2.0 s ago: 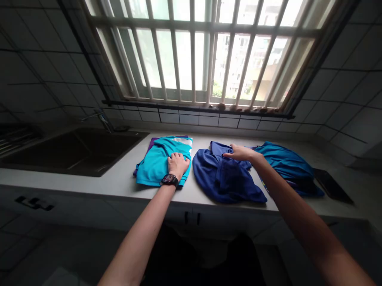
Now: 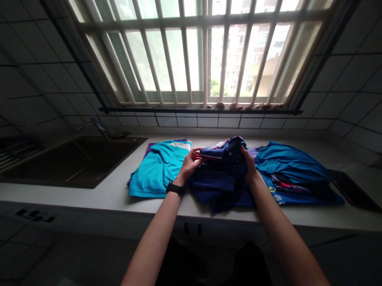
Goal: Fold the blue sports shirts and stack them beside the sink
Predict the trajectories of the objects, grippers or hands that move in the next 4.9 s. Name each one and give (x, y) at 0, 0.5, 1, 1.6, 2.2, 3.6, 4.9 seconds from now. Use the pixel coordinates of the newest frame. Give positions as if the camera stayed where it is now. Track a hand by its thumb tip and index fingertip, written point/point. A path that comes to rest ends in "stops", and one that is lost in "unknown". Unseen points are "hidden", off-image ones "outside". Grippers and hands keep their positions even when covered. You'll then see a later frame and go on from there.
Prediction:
navy blue polo shirt with striped trim: (220, 176) (219, 179) (219, 178) (219, 178) (219, 180) (231, 161) (228, 183)
left hand: (207, 160)/(203, 151) (205, 159)/(207, 153) (202, 154)/(199, 152) (209, 159)/(208, 156) (209, 164)/(209, 157) (166, 140)/(165, 137) (195, 149)/(192, 150)
right hand: (239, 145)/(229, 148) (233, 157)/(231, 152) (235, 156)/(240, 147) (230, 154)/(228, 151) (229, 153)/(226, 152) (269, 83)/(265, 87) (234, 142)/(229, 143)

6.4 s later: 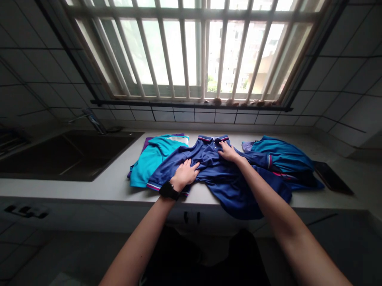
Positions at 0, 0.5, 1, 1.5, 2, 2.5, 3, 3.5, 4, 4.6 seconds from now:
navy blue polo shirt with striped trim: (222, 172) (226, 170) (222, 166) (214, 169) (213, 184) (214, 178) stops
left hand: (198, 171)/(200, 166) (198, 161)/(198, 154) (222, 203)/(227, 189) (173, 188)/(179, 182) (161, 198)/(170, 196) (173, 164)/(169, 159) (159, 142)/(159, 136) (188, 151)/(192, 149) (191, 156)/(196, 150) (191, 156)/(196, 150)
right hand: (218, 152)/(216, 144) (227, 187)/(225, 173) (222, 169)/(217, 161) (248, 198)/(243, 190) (257, 220)/(240, 219) (257, 151)/(258, 148) (247, 145)/(257, 139) (259, 143)/(273, 137) (245, 144)/(266, 131) (237, 163)/(235, 153)

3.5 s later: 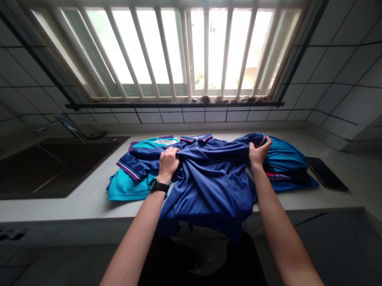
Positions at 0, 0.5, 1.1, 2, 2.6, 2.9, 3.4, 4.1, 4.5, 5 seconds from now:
left hand: (176, 156)/(181, 154) (179, 161)/(184, 154) (179, 161)/(184, 154) (180, 162)/(185, 159) (181, 163)/(185, 160) (181, 163)/(185, 160) (181, 163)/(185, 160) (174, 156)/(178, 155) (184, 162)/(187, 158) (176, 188)/(176, 188)
right hand: (250, 143)/(265, 136) (236, 144)/(257, 130) (229, 165)/(226, 154) (245, 138)/(245, 129) (245, 136)/(265, 124) (246, 132)/(255, 129) (221, 151)/(220, 150) (217, 155)/(217, 150) (204, 169)/(199, 163) (203, 166)/(199, 159)

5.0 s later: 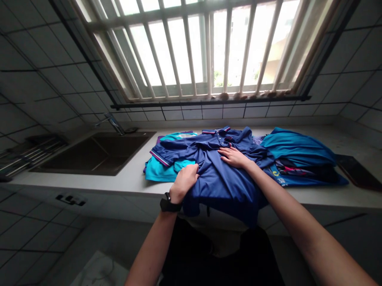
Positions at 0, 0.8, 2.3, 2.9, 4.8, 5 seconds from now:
left hand: (197, 174)/(197, 175) (227, 203)/(230, 205) (152, 151)/(152, 152) (161, 135)/(161, 136) unknown
right hand: (221, 158)/(217, 152) (229, 151)/(226, 145) (228, 153)/(226, 149) stops

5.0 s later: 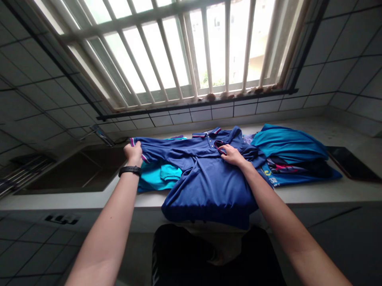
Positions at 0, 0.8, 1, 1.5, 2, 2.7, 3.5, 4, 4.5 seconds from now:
navy blue polo shirt with striped trim: (210, 176) (215, 177) (215, 179) (215, 176) (217, 178) (219, 177) (219, 177) (211, 212) (207, 193)
right hand: (222, 155)/(217, 150) (221, 150)/(216, 149) (217, 157)/(215, 150) (233, 166)/(228, 160) (270, 199)/(268, 200) (282, 218)/(253, 199) (264, 209)/(244, 202) (280, 276)/(280, 272) (274, 188)/(264, 178)

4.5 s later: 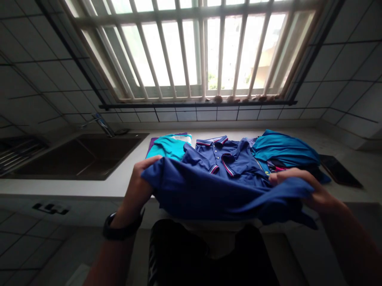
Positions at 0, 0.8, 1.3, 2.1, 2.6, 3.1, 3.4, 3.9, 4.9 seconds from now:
navy blue polo shirt with striped trim: (222, 183) (217, 165) (218, 166) (216, 170) (219, 171) (219, 173) stops
left hand: (165, 163)/(164, 172) (186, 148)/(187, 148) (216, 175)/(214, 163) (208, 202)/(211, 188) (196, 152)/(195, 145) (185, 137)/(184, 144) (186, 137)/(187, 137) (200, 148)/(198, 145) (203, 151)/(203, 148)
right hand: (283, 180)/(270, 173) (229, 149)/(231, 145) (226, 151)/(226, 146) (232, 159)/(240, 156) (248, 143)/(246, 141) (251, 139)/(247, 139) (241, 141)/(244, 142) (249, 145)/(243, 140) (243, 151)/(236, 148)

